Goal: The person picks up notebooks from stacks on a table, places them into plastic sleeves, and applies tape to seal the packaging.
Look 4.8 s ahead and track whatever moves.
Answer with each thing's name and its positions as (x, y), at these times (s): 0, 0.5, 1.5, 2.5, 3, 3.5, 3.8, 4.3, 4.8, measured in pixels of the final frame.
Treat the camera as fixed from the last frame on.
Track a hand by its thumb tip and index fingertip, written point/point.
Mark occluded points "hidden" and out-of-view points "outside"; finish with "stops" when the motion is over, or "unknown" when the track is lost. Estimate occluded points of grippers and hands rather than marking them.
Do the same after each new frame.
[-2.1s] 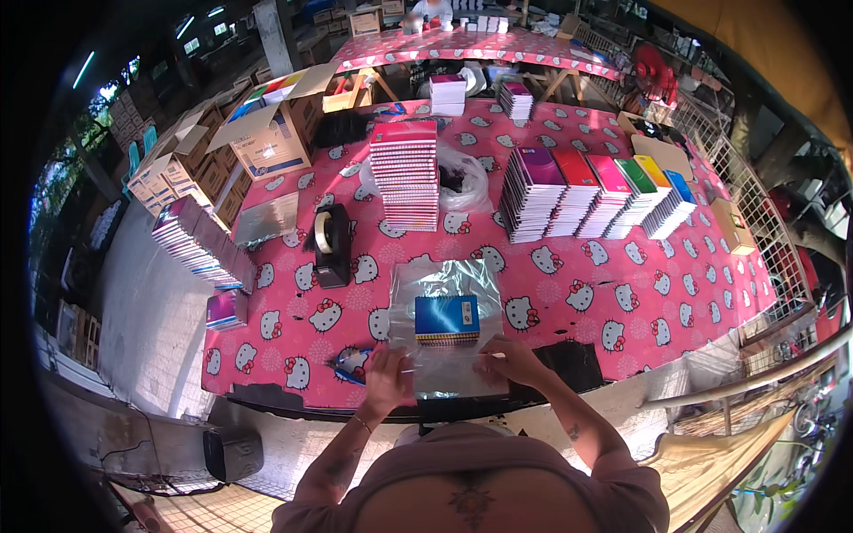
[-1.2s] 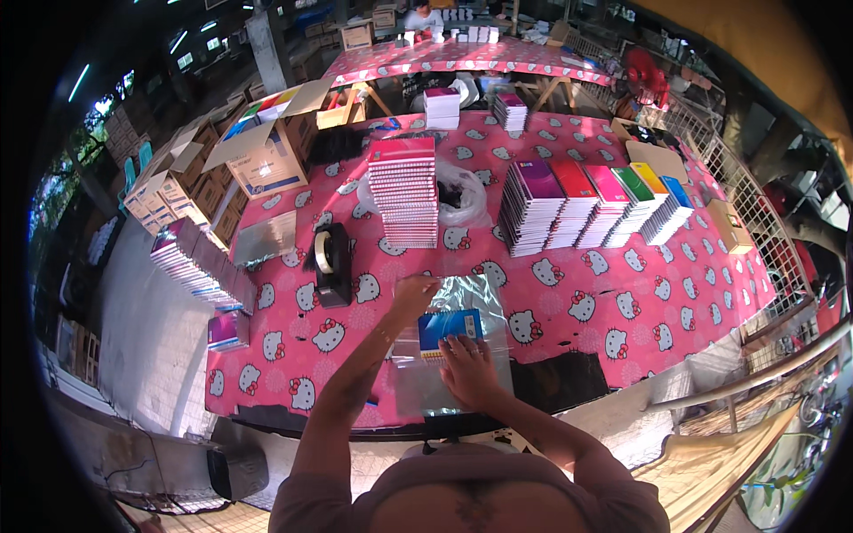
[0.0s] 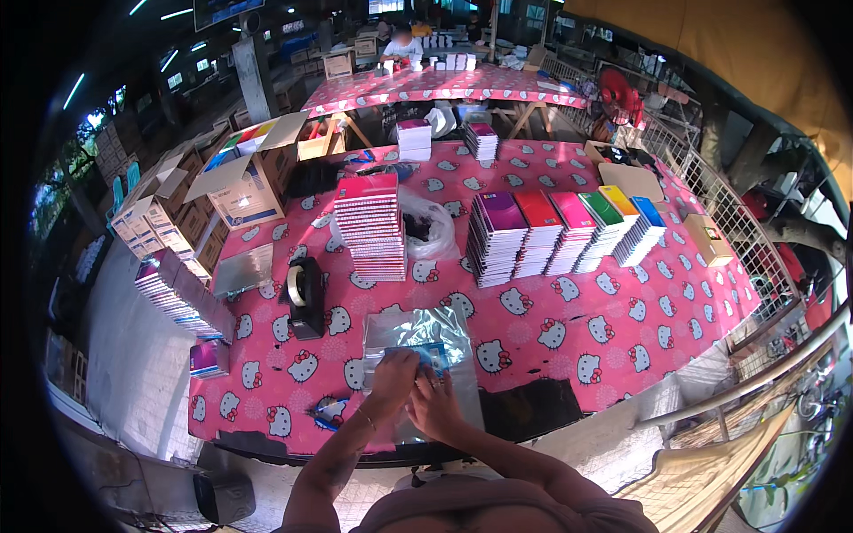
left hand: (417, 366)/(419, 356) (419, 373)/(418, 368) (412, 394)/(400, 366) (294, 332)/(295, 332) (414, 363)/(408, 367) (422, 389)/(414, 376) (401, 375)/(394, 352) (422, 396)/(404, 354) (295, 312)/(294, 314)
right hand: (411, 405)/(413, 384) (413, 401)/(413, 380) (437, 390)/(433, 367) (432, 392)/(427, 371) (434, 389)/(431, 372) (419, 363)/(415, 347) (435, 305)/(430, 329) (432, 398)/(439, 347) (397, 391)/(394, 367)

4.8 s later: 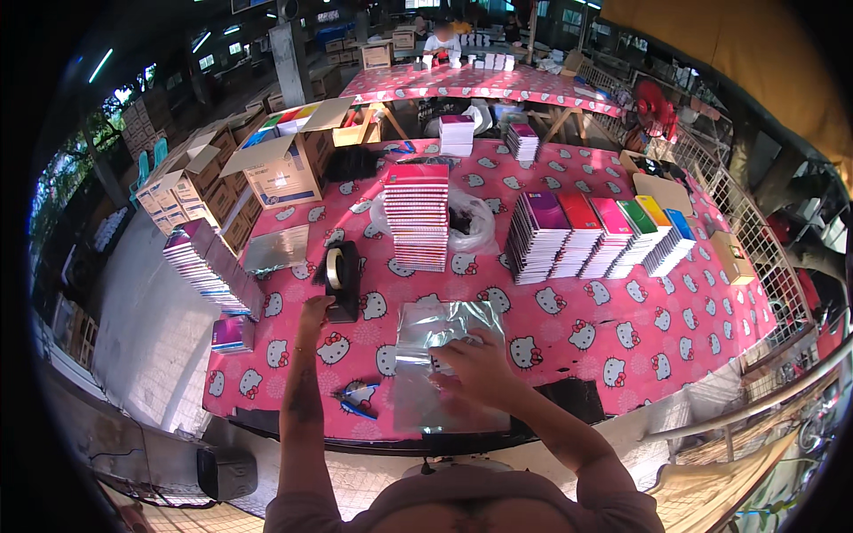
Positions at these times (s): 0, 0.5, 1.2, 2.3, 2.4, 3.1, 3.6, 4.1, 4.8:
left hand: (324, 296)/(322, 298) (364, 331)/(363, 325) (449, 354)/(457, 348) (455, 343)/(436, 302) (444, 346)/(434, 313) (443, 372)/(452, 353) (450, 351)/(448, 347) (454, 343)/(449, 327) (322, 310)/(323, 308)
right hand: (432, 379)/(431, 355) (430, 374)/(434, 354) (470, 389)/(466, 356) (458, 374)/(450, 357) (458, 367)/(452, 349) (466, 372)/(459, 350) (461, 364)/(465, 349) (460, 356)/(461, 339) (459, 353)/(461, 342)

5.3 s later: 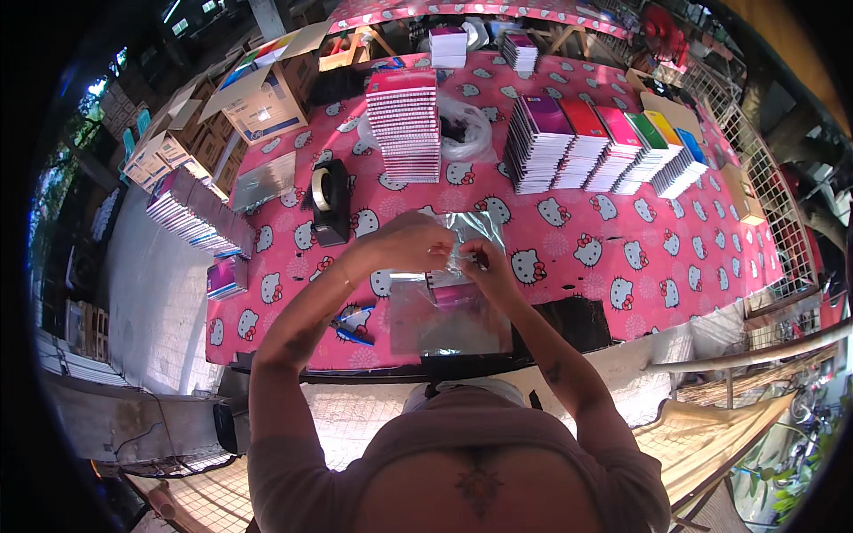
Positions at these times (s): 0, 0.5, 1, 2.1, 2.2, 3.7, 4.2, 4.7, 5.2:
bundle of spiral notebooks with blue and purple covers: (452, 284) (461, 278) (451, 277) (445, 317) (447, 317) (464, 310) (463, 310) (463, 311) (458, 300)
clear plastic wrapping sheet: (452, 276) (461, 269) (450, 274) (443, 310) (445, 311) (463, 303) (461, 303) (462, 304) (457, 294)
left hand: (441, 259)/(439, 249) (452, 251)/(450, 231) (443, 308)/(413, 273) (302, 249)/(299, 251) (314, 247)/(311, 247) (461, 270)/(455, 229) (439, 284)/(445, 262) (446, 312)/(453, 294) (453, 279)/(445, 252)
right hand: (458, 266)/(461, 251) (478, 262)/(481, 250) (472, 296)/(462, 281) (442, 309)/(443, 291) (445, 308)/(446, 290) (471, 321)/(453, 286) (456, 281)/(446, 263) (468, 302)/(462, 294) (466, 284)/(466, 254)

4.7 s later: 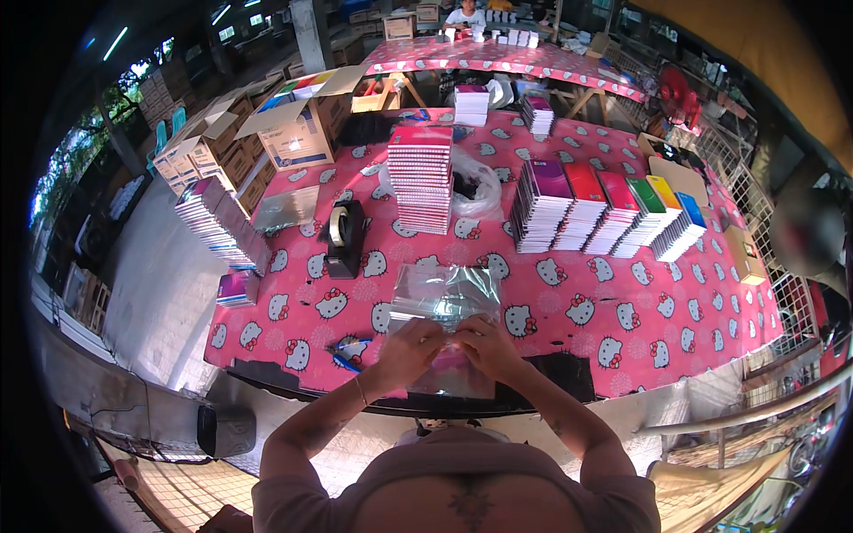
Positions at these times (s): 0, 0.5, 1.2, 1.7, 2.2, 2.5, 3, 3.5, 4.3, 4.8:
bundle of spiral notebooks with blue and purple covers: (450, 349) (446, 340) (435, 337) (441, 335) (446, 335) (401, 347) (221, 283) (228, 272) (425, 253) (425, 253)
clear plastic wrapping sheet: (450, 342) (446, 334) (435, 331) (441, 330) (448, 332) (399, 343) (221, 283) (228, 272) (425, 253) (425, 253)
blue spiral notebook: (692, 209) (692, 209) (692, 209) (692, 209) (692, 209) (692, 209) (692, 209) (692, 209) (701, 213) (659, 317)
yellow spiral notebook: (664, 193) (664, 193) (664, 193) (664, 193) (664, 193) (664, 193) (664, 193) (664, 193) (664, 193) (710, 232)
left hand: (438, 353)/(447, 337) (449, 324)/(445, 298) (330, 266)/(333, 266) (446, 326)/(443, 314) (461, 335)/(458, 293) (423, 354)/(402, 319) (224, 276)/(228, 287) (228, 276)/(218, 268) (677, 236)/(682, 213) (684, 219)/(687, 209)
right hand: (460, 346)/(455, 338) (461, 330)/(464, 302) (460, 328)/(466, 310) (456, 327)/(462, 305) (463, 330)/(475, 302) (444, 338)/(449, 303) (495, 332)/(497, 322) (521, 342)/(521, 333) (697, 240)/(697, 223) (641, 340)/(643, 327)

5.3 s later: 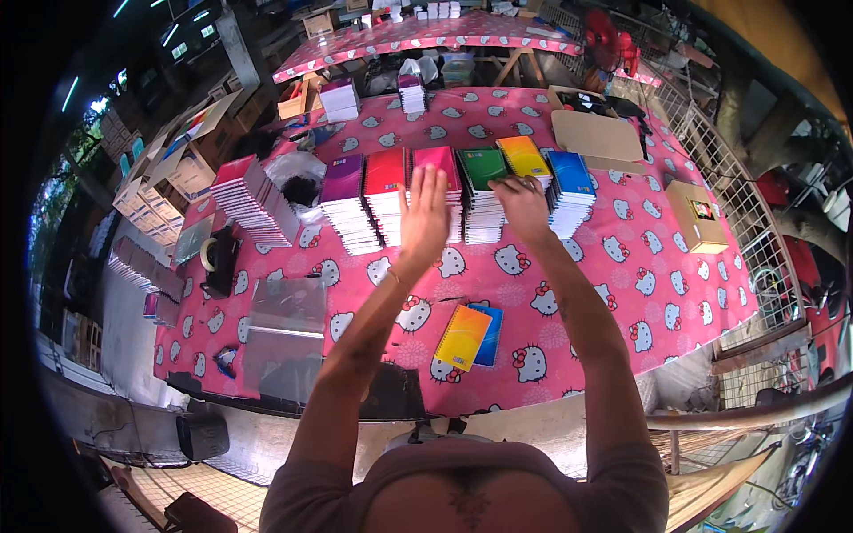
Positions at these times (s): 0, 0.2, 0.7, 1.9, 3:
green spiral notebook: (485, 169) (479, 282) (482, 326) hidden hidden
pink spiral notebook: (435, 168) (430, 173) (460, 341) hidden hidden
green spiral notebook: hidden (479, 170) (479, 170) (463, 309) (481, 332)
red spiral notebook: (385, 172) (385, 172) (385, 172) (398, 276) (432, 374)
purple spiral notebook: (343, 179) (343, 179) (343, 179) (343, 179) (444, 354)
left hand: (442, 212)/(444, 185) (410, 209)/(425, 190) (421, 248)/(412, 210) (406, 257)/(402, 244) (464, 329)/(476, 325)
right hand: (496, 204)/(491, 184) (478, 315)/(470, 298) (439, 200)/(437, 178) (496, 300)/(491, 291) (501, 329)/(498, 325)

